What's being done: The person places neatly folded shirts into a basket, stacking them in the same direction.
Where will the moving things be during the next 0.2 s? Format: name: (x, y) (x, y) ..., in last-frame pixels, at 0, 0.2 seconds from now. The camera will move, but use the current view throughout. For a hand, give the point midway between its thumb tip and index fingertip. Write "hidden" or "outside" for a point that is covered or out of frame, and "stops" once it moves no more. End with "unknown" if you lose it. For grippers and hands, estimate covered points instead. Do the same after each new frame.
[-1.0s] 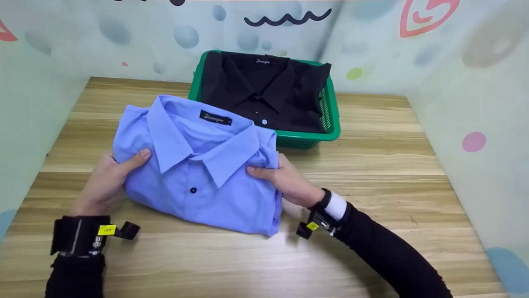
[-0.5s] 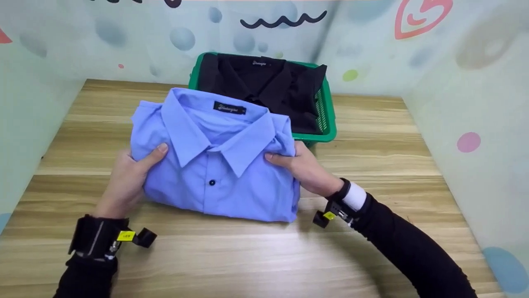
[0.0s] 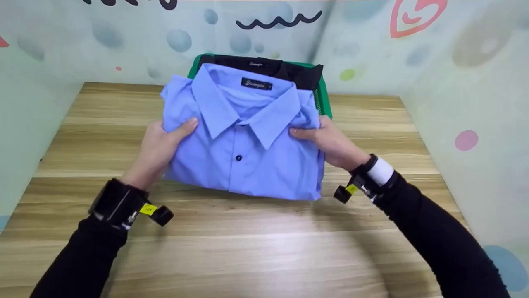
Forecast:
left hand: (194, 117) (202, 108)

